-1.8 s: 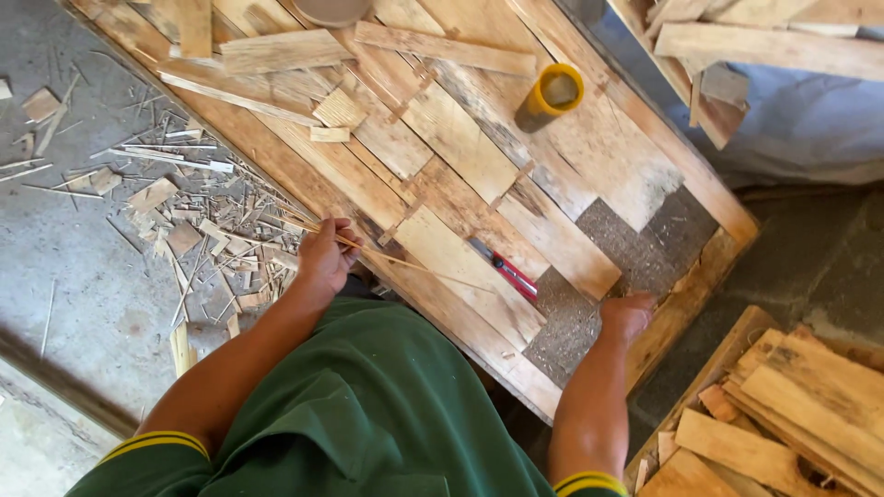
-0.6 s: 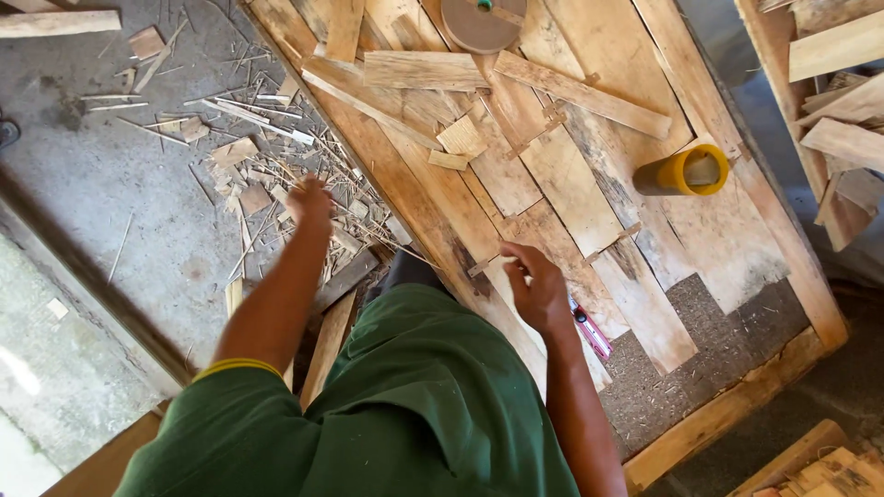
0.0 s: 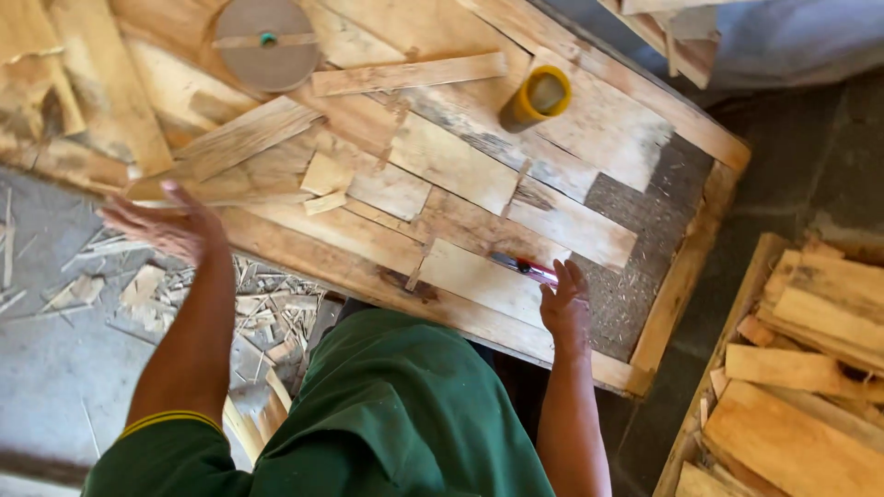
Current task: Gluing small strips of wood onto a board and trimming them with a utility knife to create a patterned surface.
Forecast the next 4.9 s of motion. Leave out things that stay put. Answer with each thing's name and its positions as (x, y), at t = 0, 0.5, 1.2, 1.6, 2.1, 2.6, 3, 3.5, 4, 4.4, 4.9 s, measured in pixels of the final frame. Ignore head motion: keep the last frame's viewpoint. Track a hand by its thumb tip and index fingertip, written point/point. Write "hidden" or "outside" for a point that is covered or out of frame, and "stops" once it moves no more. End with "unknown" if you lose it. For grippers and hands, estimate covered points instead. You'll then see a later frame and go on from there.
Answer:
left hand: (159, 182)/(105, 205) (569, 214)/(574, 180) (636, 138)/(638, 91) (640, 133)/(638, 89) (631, 110)/(608, 60) (621, 109)/(594, 60) (614, 103)/(592, 60) (613, 106)/(593, 61) (613, 105)/(591, 62) (600, 108)/(590, 73) (605, 103)/(594, 68)
right hand: (544, 284)/(557, 261) (565, 276)/(574, 254) (578, 265)/(586, 241) (580, 263)/(586, 241) (582, 263)/(587, 243) (584, 263)/(589, 243) (584, 263)/(590, 242) (582, 262)/(589, 242) (600, 216)/(617, 198) (625, 90)/(633, 70) (629, 82)/(634, 63)

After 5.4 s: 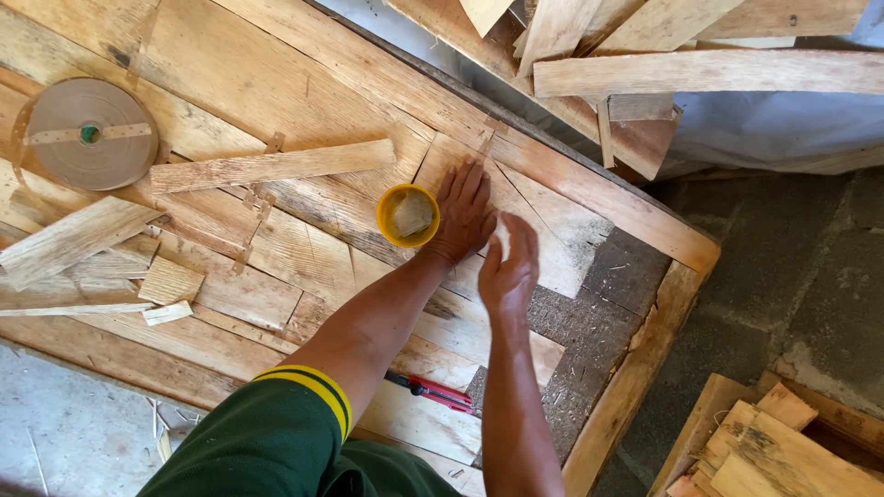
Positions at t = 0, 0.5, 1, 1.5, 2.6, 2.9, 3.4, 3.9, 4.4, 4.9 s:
red utility knife: (431, 391) (431, 391) (431, 391) (470, 403) (528, 297) (547, 253) (538, 176) (536, 167) (506, 179) (557, 198)
left hand: (497, 211)/(486, 170) (496, 211)/(488, 163) (499, 207)/(486, 155) (509, 207)/(491, 155) (510, 222)/(490, 166) (510, 222)/(490, 166) (514, 217)/(480, 150) (512, 207)/(476, 148) (510, 208)/(471, 150) (508, 211)/(489, 154)
right hand: (498, 237)/(503, 213) (545, 177)/(542, 157) (528, 255)/(525, 255) (403, 398)/(413, 364) (529, 308)/(537, 299) (542, 258)/(554, 245) (555, 189)/(547, 172) (561, 176)/(540, 159) (518, 206)/(526, 186) (552, 215)/(565, 189)

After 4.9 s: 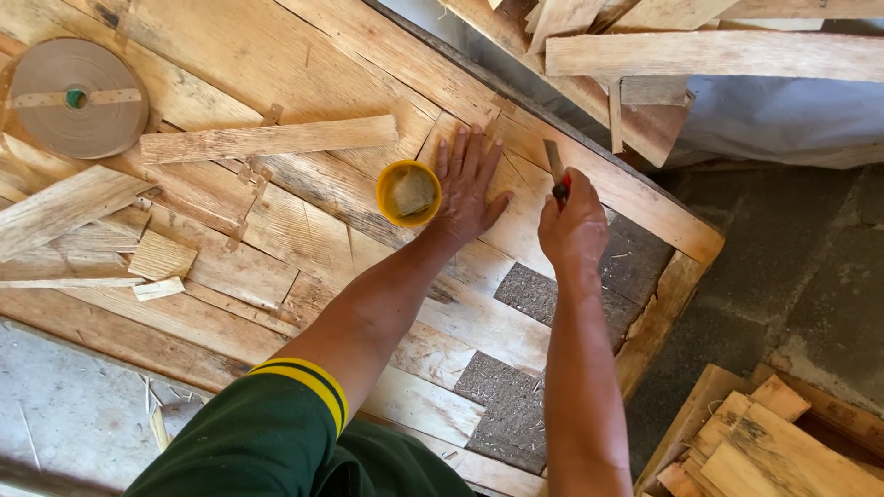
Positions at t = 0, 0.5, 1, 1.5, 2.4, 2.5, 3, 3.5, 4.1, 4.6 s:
red utility knife: (559, 182) (558, 211) (562, 214) (564, 214) (566, 217) (565, 216) (568, 219) (569, 221) (464, 234) (433, 214)
yellow cup with sponge: (409, 193) (409, 193) (409, 193) (409, 193) (418, 155) (440, 153) (462, 155) (460, 145) stops
left hand: (509, 195)/(493, 135) (511, 192)/(498, 140) (510, 221)/(497, 171) (464, 278)/(458, 265) (447, 188)/(415, 141) (463, 185)/(439, 136) (463, 193)/(444, 136) (421, 233)/(418, 204) (397, 196)/(404, 170) (410, 193)/(399, 164)
right hand: (553, 200)/(569, 174) (537, 216)/(576, 191) (537, 216)/(578, 190) (538, 218)/(581, 194) (541, 219)/(582, 195) (541, 220)/(583, 196) (542, 221)/(585, 195) (541, 223)/(587, 194) (470, 244)/(472, 221) (450, 220)/(443, 204)

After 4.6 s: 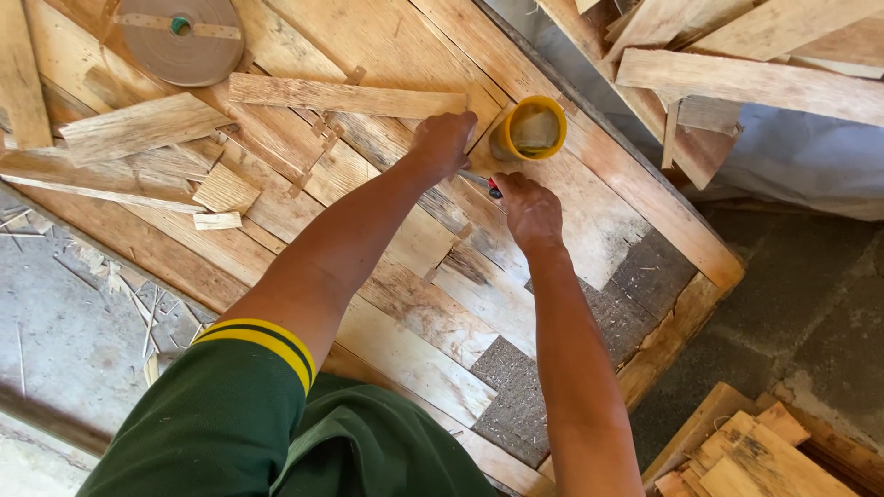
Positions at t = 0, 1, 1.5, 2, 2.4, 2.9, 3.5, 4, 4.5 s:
red utility knife: (492, 186) (487, 183) (488, 183) (490, 188) (504, 203) (520, 209) (487, 182) (489, 186) (501, 190)
right hand: (503, 197)/(500, 181) (510, 197)/(496, 172) (507, 200)/(496, 178) (510, 201)/(500, 179) (525, 217)/(514, 194) (539, 215)/(527, 198) (506, 196)/(494, 174) (510, 197)/(495, 170) (521, 205)/(505, 180)

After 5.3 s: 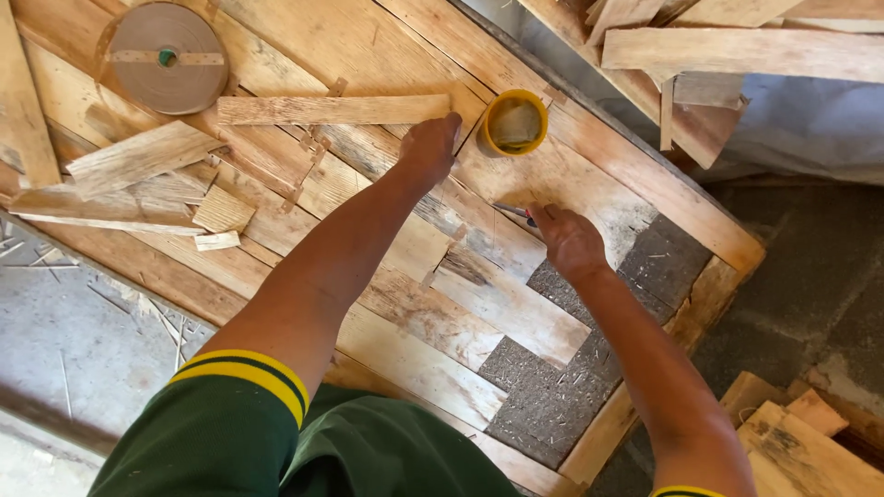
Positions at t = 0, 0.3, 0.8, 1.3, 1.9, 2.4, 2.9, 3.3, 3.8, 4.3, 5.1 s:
red utility knife: (528, 217) (532, 223) (552, 229) (560, 220) (563, 220) (565, 222) (565, 221) (568, 222) (569, 230) (458, 285) (461, 273)
short wood splinter: hidden hidden hidden (448, 188) (446, 230) (429, 238) stops
left hand: (455, 165)/(451, 140) (455, 160)/(452, 134) (452, 159)/(451, 144) (439, 192)/(443, 191) (442, 253)/(448, 254) (453, 231)/(444, 231) (432, 213)/(440, 203) (441, 208)/(446, 203) (418, 244)/(418, 238) (416, 214)/(417, 212) (413, 221)/(419, 214)
right hand: (548, 229)/(533, 213) (556, 238)/(539, 216) (561, 249)/(554, 232) (549, 242)/(565, 226) (548, 244)/(566, 227) (551, 245)/(570, 228) (549, 247)/(569, 230) (548, 247)/(570, 231) (554, 251)/(565, 235) (435, 305)/(453, 288) (435, 287)/(455, 274)

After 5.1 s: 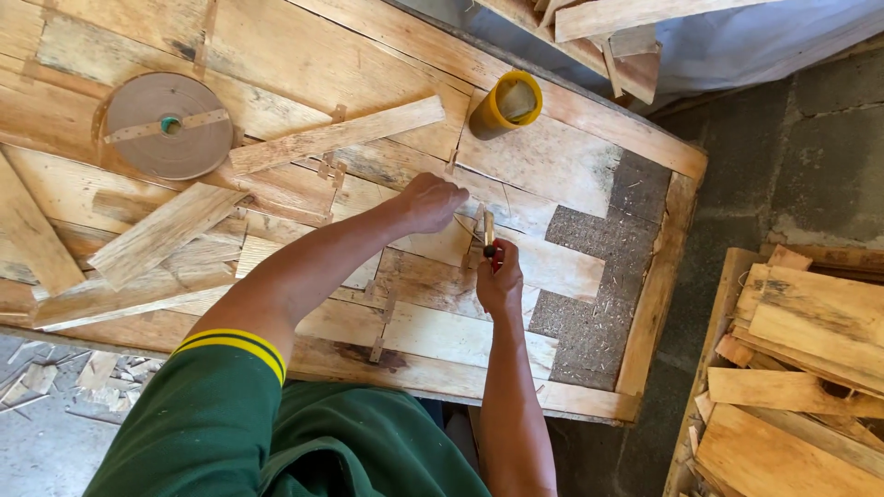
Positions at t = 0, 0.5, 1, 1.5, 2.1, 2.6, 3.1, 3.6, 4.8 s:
red utility knife: (490, 246) (461, 220) (468, 218) (465, 206) (475, 233) (423, 288) (436, 304) stops
small thin veneer offcut: hidden hidden hidden (448, 158) (448, 160) (435, 162) (448, 236) (431, 282) (413, 339)
left hand: (444, 208)/(447, 202) (430, 172)/(439, 157) (434, 172)/(440, 155) (438, 159)/(454, 145) (436, 174)/(442, 162) (440, 171)/(437, 158) (435, 229)/(440, 237) (415, 265)/(423, 273) (369, 335)/(363, 335)
right hand: (484, 258)/(497, 241) (462, 212)/(470, 197) (465, 208)/(469, 190) (462, 210)/(467, 189) (468, 240)/(479, 221) (429, 302)/(429, 280) (460, 242)/(469, 229) (441, 284)/(449, 273) (426, 336)/(429, 333)

